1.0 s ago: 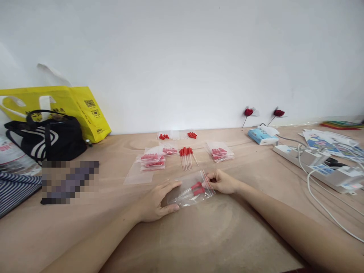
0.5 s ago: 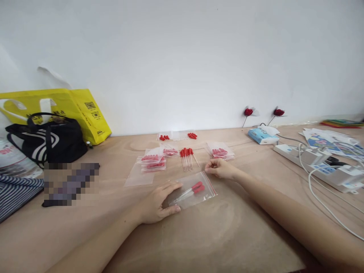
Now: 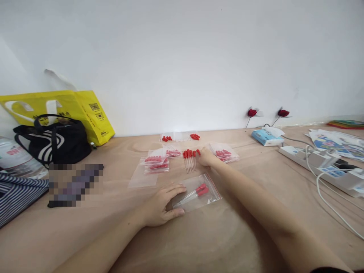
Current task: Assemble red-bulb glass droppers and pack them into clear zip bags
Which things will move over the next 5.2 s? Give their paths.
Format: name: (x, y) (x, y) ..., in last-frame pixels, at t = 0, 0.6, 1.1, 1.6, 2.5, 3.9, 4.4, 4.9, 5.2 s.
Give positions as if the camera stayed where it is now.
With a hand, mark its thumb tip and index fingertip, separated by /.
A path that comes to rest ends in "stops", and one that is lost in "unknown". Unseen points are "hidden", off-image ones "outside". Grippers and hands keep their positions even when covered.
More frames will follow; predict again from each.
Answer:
red-bulb glass dropper: (198, 155) (219, 169) (199, 188) (196, 192) (196, 191) hidden hidden hidden hidden
red-bulb glass dropper: hidden (200, 159) (200, 159) (200, 159) hidden (195, 189) (194, 189) hidden hidden
right hand: (200, 159)/(199, 153) (218, 167)/(225, 158) (205, 178)/(205, 178) (205, 180)/(210, 187) unknown

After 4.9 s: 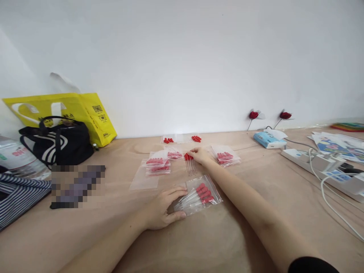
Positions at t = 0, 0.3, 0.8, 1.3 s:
red-bulb glass dropper: (192, 161) (197, 159) (226, 170) (204, 181)
right hand: (188, 153)/(189, 154) (198, 147)/(200, 152) (234, 158)/(236, 162) (213, 172)/(213, 174)

